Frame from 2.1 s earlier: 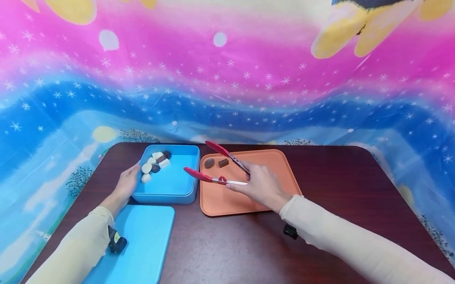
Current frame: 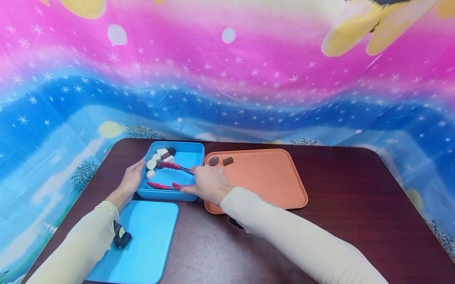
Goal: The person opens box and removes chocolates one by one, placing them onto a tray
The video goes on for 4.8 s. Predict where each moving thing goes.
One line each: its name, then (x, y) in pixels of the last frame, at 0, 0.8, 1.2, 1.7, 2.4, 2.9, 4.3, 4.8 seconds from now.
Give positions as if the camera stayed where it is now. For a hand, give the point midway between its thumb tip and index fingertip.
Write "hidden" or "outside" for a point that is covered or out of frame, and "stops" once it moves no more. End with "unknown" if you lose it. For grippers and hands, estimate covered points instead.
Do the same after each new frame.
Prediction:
red-tipped metal tongs: (178, 178) (172, 178) (171, 178) (174, 177) (187, 176) (194, 175) (230, 180) (248, 183)
rounded white chocolate: (151, 174) (151, 174) (151, 174) (153, 173) (161, 169) (165, 167) (197, 166) (215, 167)
right hand: (187, 183) (182, 189) (181, 189) (185, 187) (196, 184) (201, 184) (240, 187) (257, 189)

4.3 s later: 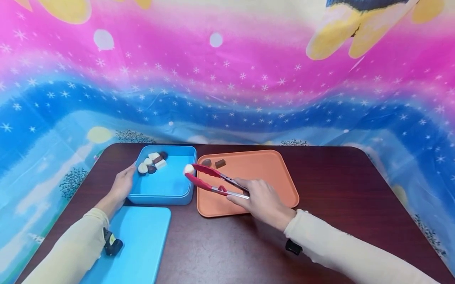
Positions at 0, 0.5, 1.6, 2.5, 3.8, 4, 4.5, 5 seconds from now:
red-tipped metal tongs: (222, 182) (239, 184) (260, 178) (261, 176) (219, 172) (213, 172) (197, 175) (187, 173)
rounded white chocolate: (188, 169) (207, 169) (233, 164) stops
right hand: (231, 189) (249, 190) (270, 185) (270, 182) (227, 176) (221, 179) (207, 181) (195, 180)

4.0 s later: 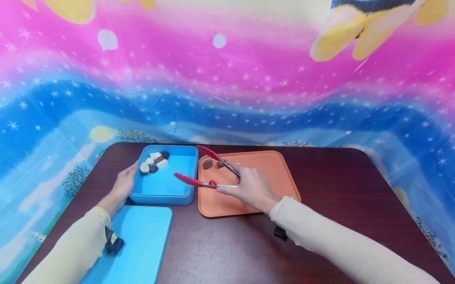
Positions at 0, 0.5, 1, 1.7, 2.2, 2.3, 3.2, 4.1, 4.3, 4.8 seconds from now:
red-tipped metal tongs: (215, 173) (199, 175) (189, 173) (180, 170) (178, 169) (178, 170) (182, 171) (192, 167) (198, 167) (211, 168)
rectangular white chocolate: (162, 163) (162, 163) (162, 163) (162, 163) (162, 163) (162, 164) (161, 163) (166, 155) (170, 153) (183, 153)
right hand: (223, 179) (209, 181) (197, 180) (190, 174) (189, 180) (189, 181) (191, 179) (200, 173) (205, 172) (218, 175)

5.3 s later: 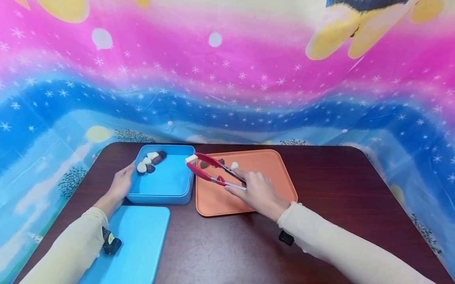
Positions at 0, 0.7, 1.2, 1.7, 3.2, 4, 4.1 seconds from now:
red-tipped metal tongs: (221, 173) (237, 185) (237, 193) (238, 194) (218, 185) (198, 177) (197, 175)
rectangular white chocolate: (191, 159) (207, 171) (208, 181) stops
right hand: (231, 178) (246, 191) (247, 199) (248, 200) (226, 189) (207, 183) (206, 182)

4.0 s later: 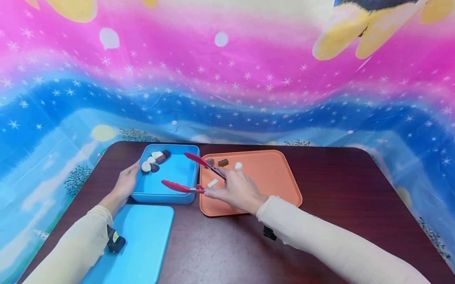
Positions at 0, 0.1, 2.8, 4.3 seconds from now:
red-tipped metal tongs: (203, 177) (201, 175) (184, 161) (199, 166)
right hand: (211, 183) (210, 182) (193, 173) (207, 174)

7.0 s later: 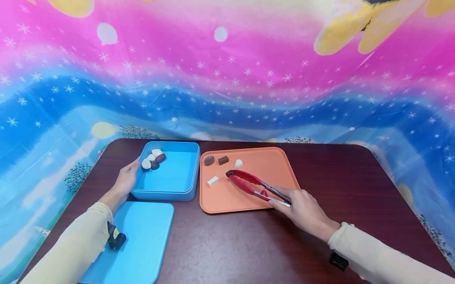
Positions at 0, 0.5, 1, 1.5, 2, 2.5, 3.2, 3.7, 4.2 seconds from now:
red-tipped metal tongs: (262, 188) (263, 192) (264, 193) (261, 189) (251, 186) (240, 184) (219, 180) (203, 176) (189, 175)
right hand: (272, 194) (274, 198) (274, 199) (271, 195) (260, 190) (249, 188) (227, 190) (210, 183) (197, 181)

